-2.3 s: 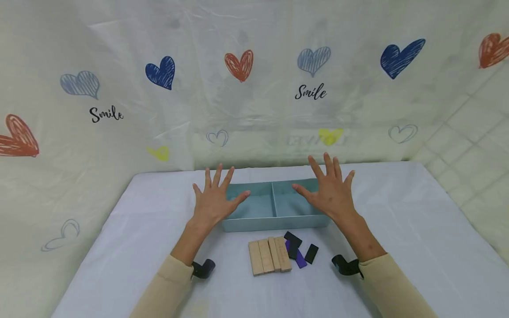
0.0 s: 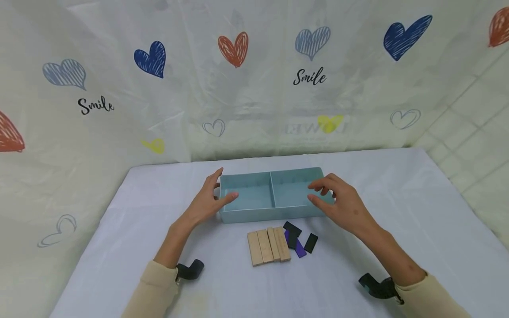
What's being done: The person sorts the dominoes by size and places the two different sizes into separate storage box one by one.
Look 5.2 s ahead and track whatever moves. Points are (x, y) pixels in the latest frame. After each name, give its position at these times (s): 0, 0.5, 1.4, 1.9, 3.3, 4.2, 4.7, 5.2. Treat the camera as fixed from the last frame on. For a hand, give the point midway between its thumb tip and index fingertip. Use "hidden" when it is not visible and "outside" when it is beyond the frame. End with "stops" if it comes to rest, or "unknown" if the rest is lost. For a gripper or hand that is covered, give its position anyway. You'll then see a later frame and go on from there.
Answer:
black domino: (311, 243) (311, 243) (311, 243) (310, 243) (310, 231) (305, 216) (309, 209) (308, 203)
left hand: (236, 181) (236, 188) stops
right hand: (316, 194) (316, 206) (315, 232) (313, 243) (314, 234) (309, 219) (312, 212) (312, 206)

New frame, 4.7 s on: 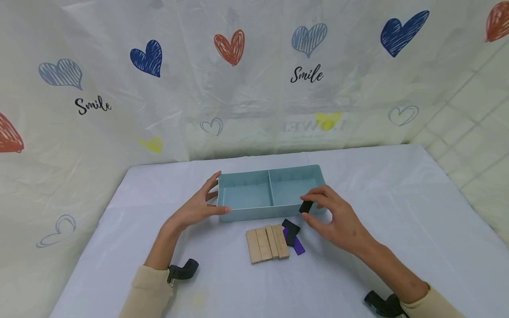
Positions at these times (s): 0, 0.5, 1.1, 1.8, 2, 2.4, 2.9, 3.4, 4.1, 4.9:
black domino: (306, 207) (306, 201) (306, 191) (304, 189) (301, 199) stops
right hand: (310, 209) (310, 204) (311, 191) (311, 187) (311, 189) (310, 193) (307, 200) (308, 205) (307, 217) (304, 234)

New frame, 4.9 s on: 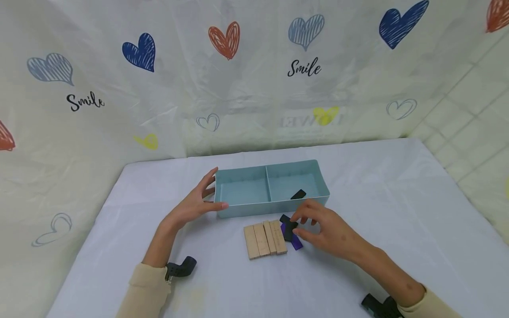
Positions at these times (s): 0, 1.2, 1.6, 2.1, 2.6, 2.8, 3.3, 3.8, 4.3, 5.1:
black domino: (289, 233) (289, 233) (291, 235) (292, 232) (292, 228) (291, 224) (292, 216) (293, 208) (292, 198) (293, 187)
right hand: (301, 230) (296, 237) (295, 240) (296, 236) (297, 230) (296, 227) (295, 219) (297, 209) (298, 200) (299, 187)

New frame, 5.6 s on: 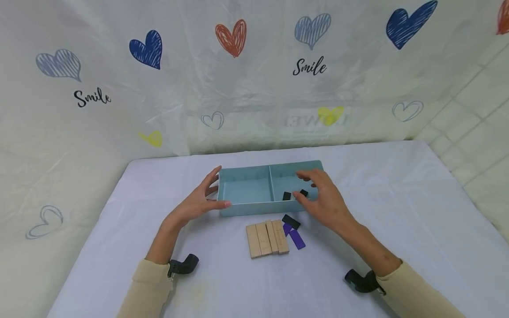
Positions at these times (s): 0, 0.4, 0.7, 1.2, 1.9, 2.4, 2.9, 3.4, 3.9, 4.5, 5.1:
right hand: (303, 185) (301, 193) (301, 198) (302, 209) (303, 226) (302, 234) (301, 243) (300, 248) (302, 250) (302, 245) (300, 233)

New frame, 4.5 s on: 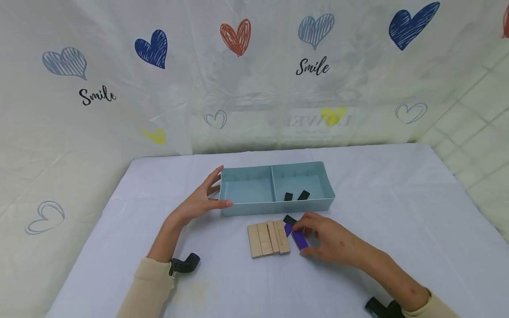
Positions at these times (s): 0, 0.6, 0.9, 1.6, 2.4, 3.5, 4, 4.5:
purple domino: (301, 240) (298, 229) (298, 226) (301, 212) (302, 201) (306, 187) (305, 182) (305, 177)
right hand: (304, 244) (302, 233) (301, 230) (305, 215) (306, 205) (310, 190) (310, 184) (309, 180)

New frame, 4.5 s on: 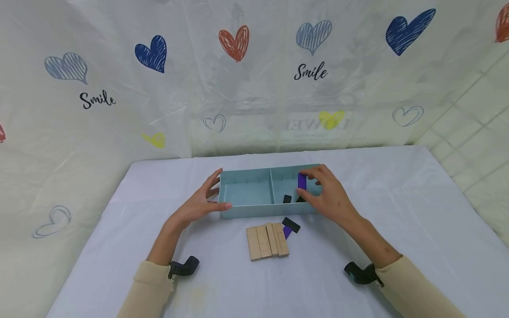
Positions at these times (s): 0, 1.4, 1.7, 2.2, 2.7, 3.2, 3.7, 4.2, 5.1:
purple domino: (302, 181) (301, 177) (293, 188) stops
right hand: (306, 184) (306, 178) (307, 178) (306, 183) (305, 190) (305, 196) (304, 201) (306, 203) (303, 214)

